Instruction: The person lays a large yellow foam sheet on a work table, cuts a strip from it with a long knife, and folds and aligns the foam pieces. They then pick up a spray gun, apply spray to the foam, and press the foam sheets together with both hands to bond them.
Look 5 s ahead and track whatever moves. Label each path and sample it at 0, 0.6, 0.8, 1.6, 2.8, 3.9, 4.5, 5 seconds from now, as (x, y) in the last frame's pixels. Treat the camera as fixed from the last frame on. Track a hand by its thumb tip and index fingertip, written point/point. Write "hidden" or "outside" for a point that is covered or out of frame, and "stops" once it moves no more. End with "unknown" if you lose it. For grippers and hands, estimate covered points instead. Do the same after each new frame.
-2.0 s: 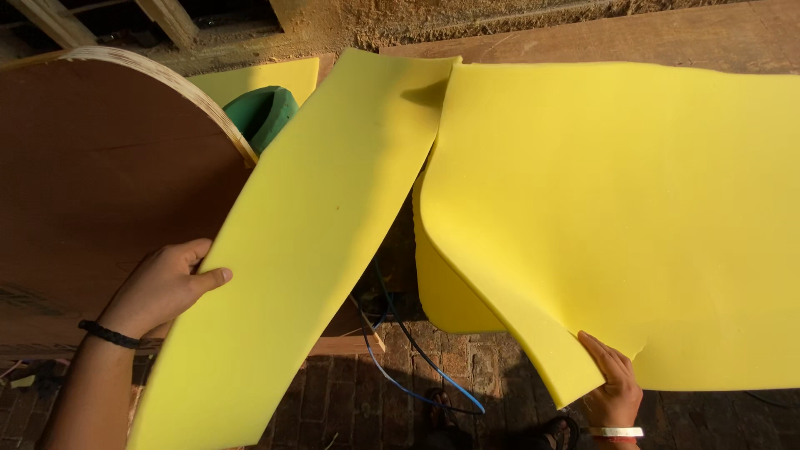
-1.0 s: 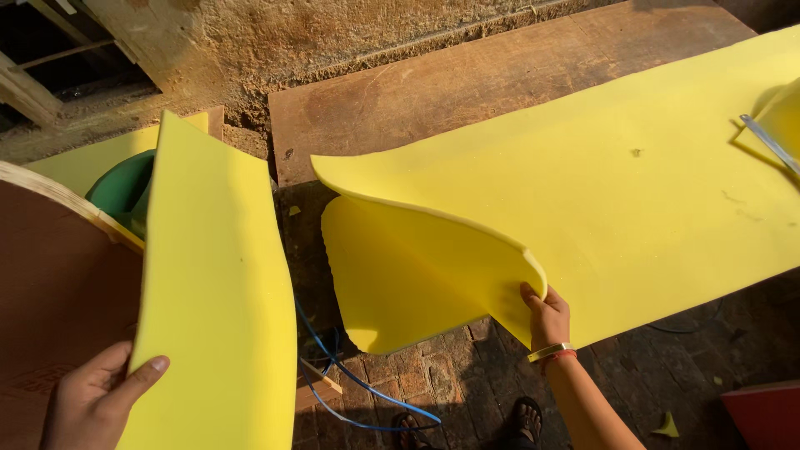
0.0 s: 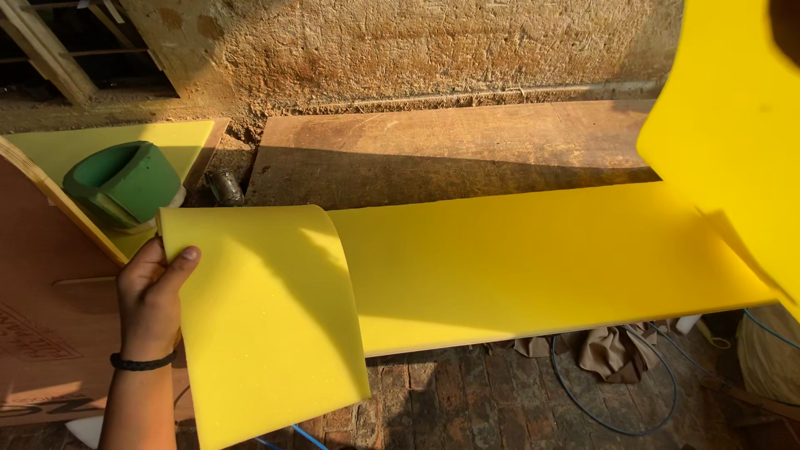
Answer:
narrow yellow foam strip: (262, 288) (314, 285) (324, 286) (349, 291) (342, 289) (347, 287) (348, 285) (342, 278)
large yellow foam sheet: (738, 150) (547, 267) (542, 268) (531, 278) (497, 294) (496, 290) (495, 283) (492, 264)
left hand: (189, 250)/(195, 235) (271, 293)/(280, 289) (293, 297)/(300, 287) (324, 312)/(325, 315) (374, 394)/(375, 391) (388, 393)/(386, 394) stops
right hand: (716, 72)/(678, 41) (508, 378)/(495, 355) (507, 398)/(519, 372) (457, 409)/(474, 422) (429, 387)/(429, 384) stops

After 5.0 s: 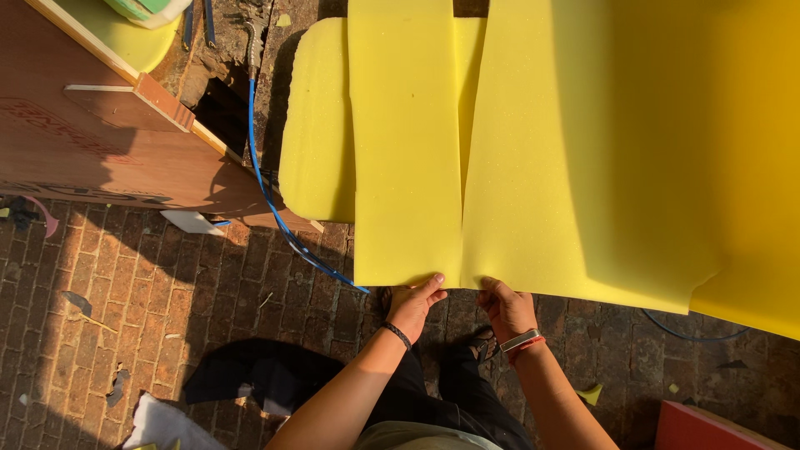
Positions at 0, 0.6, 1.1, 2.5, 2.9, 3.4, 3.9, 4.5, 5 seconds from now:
narrow yellow foam strip: (404, 125) (407, 146) (408, 138) (419, 153) (418, 155) (424, 143) stops
large yellow foam sheet: (644, 144) (643, 157) (648, 144) (636, 181) (626, 194) (627, 199) (618, 206) (614, 208) (617, 196)
left hand: (439, 277)/(437, 273) (448, 288)/(447, 283) (393, 249)/(392, 243) (389, 138)/(385, 110) (388, 141)/(381, 112) (397, 140)/(389, 109) (470, 265)/(463, 214) (474, 267)/(461, 215) (487, 270)/(459, 221)
right hand: (487, 278)/(487, 277) (500, 290)/(499, 290) (467, 338)/(462, 336) (514, 232)/(544, 200) (512, 233)/(541, 202) (512, 234)/(542, 204) (503, 234)/(541, 202) (508, 226)/(531, 189) (486, 236)/(504, 201)

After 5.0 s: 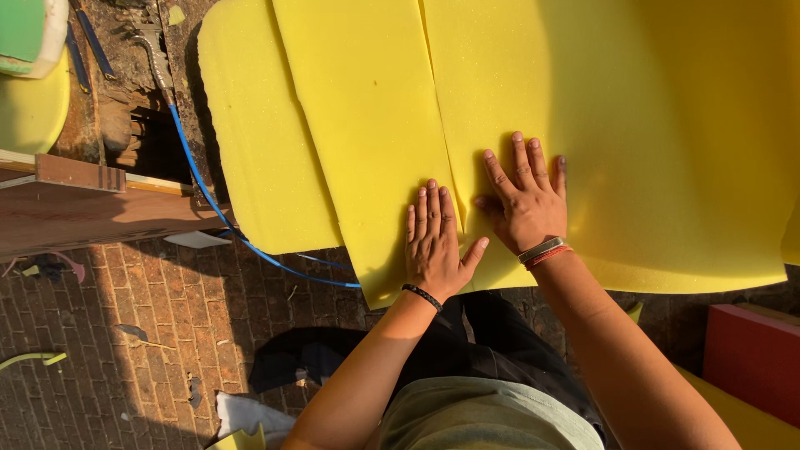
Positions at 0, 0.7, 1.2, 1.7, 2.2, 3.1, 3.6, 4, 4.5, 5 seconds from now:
narrow yellow foam strip: (372, 112) (374, 114) (373, 108) (373, 105) (372, 104) (370, 114) (376, 123) (377, 125) stops
large yellow foam sheet: (625, 119) (618, 110) (644, 63) (657, 37) (651, 29) (626, 55) (613, 44) (604, 29) (602, 48) (600, 55)
left hand: (484, 238)/(440, 189) (484, 238)/(444, 188) (492, 212)/(440, 146) (469, 110)/(410, 51) (470, 121)/(406, 56) outside outside outside outside outside
right hand: (476, 199)/(488, 152) (465, 205)/(475, 158) (479, 193)/(481, 141) (467, 112)/(472, 57) (453, 119)/(445, 65) outside outside outside (472, 53)/outside (425, 57)/outside

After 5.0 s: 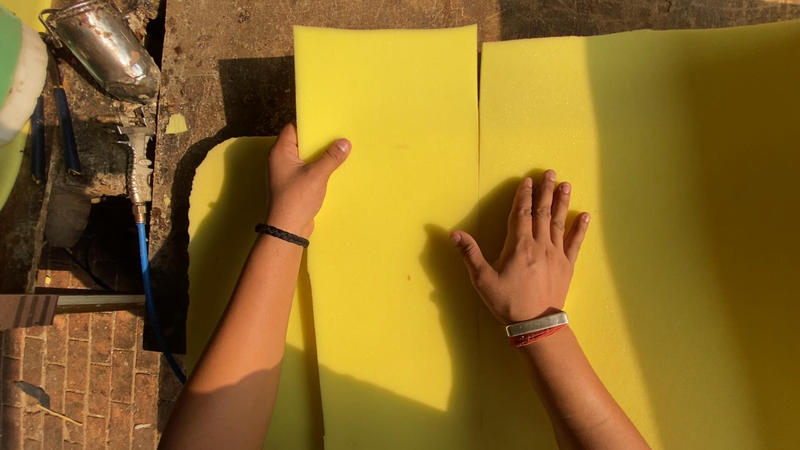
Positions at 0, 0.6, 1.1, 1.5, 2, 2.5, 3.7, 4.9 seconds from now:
large yellow foam sheet: (656, 281) (662, 275) (682, 254) (677, 250) (675, 244) (674, 239) (675, 237) (669, 243)
left hand: (346, 142)/(331, 125) (348, 144)/(335, 127) (336, 119)/(301, 89) (448, 43)/(431, 16) (466, 38)/(455, 45) (465, 38)/(457, 43) (485, 34)/(471, 40) (365, 88)/(318, 50)
right hand: (464, 232)/(535, 178) (479, 220)/(530, 163) (534, 63)/(547, 7) (519, 58)/(531, 45) (528, 48)/(531, 49) (527, 44)/(532, 51) (511, 53)/(516, 56) (519, 88)/(540, 30)

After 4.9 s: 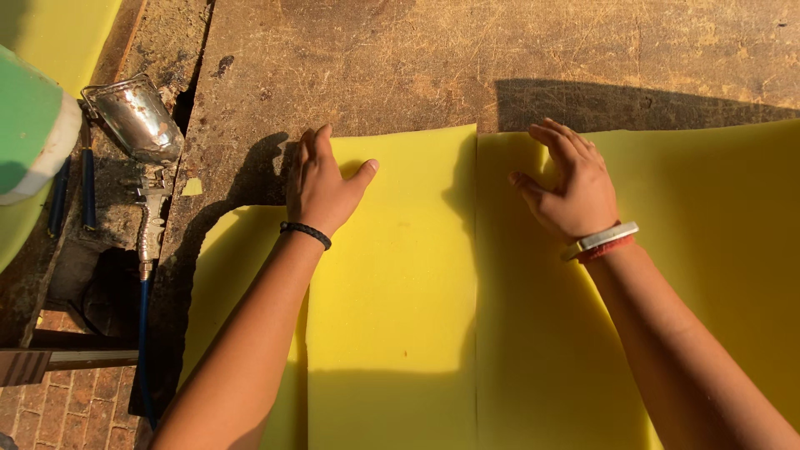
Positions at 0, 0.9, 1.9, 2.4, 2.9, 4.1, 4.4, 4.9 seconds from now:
narrow yellow foam strip: (392, 369) (392, 360) (393, 362) (392, 365) (394, 356) (398, 356) (402, 355) (394, 360)
large yellow foam sheet: (662, 331) (672, 349) (674, 370) (688, 363) (691, 346) (708, 341) (703, 337) (709, 378)
left hand: (371, 163)/(330, 129) (334, 315)/(307, 271) (495, 374)/(442, 283) (493, 336)/(443, 241) (503, 287)/(452, 201) (507, 203)/(459, 163) (508, 201)/(474, 159) (486, 349)/(448, 268)
right hand: (513, 174)/(531, 126) (523, 245)/(526, 210) (477, 345)/(507, 283) (468, 319)/(505, 252) (465, 288)/(493, 206) (488, 220)/(503, 168) (482, 210)/(488, 166) (474, 366)/(520, 300)

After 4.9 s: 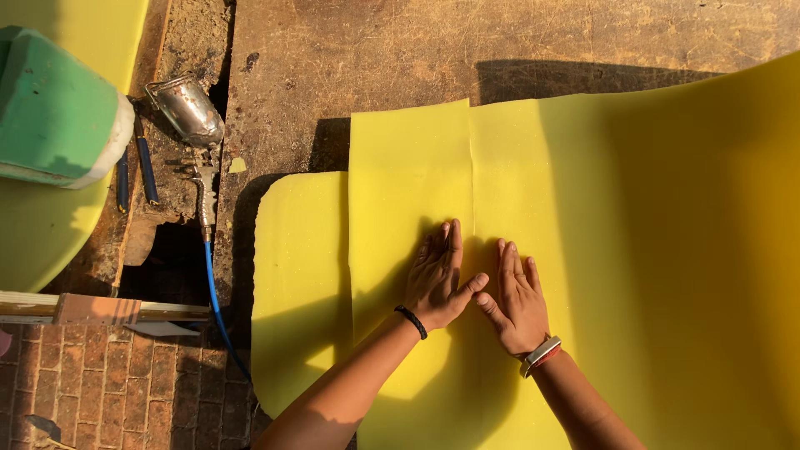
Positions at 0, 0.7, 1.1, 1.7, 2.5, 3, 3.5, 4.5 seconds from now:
narrow yellow foam strip: (412, 294) (409, 289) (408, 280) (403, 281) (407, 269) (411, 282) (413, 302) (415, 298)
large yellow foam sheet: (650, 275) (638, 295) (640, 302) (637, 302) (630, 334) (627, 349) (630, 370) outside
left hand: (486, 276)/(451, 219) (481, 315)/(448, 256) (480, 331)/(448, 268) (479, 404)/(442, 339) (483, 421)/(461, 362) (454, 437)/(456, 424) (472, 444)/(469, 431) (445, 407)/(425, 371)
right hand: (477, 291)/(511, 238) (460, 335)/(497, 267) (465, 351)/(500, 278) (459, 426)/(491, 338) (448, 440)/(479, 364) (500, 431)/(496, 433) (493, 438)/(493, 443) (641, 407)/(626, 388)

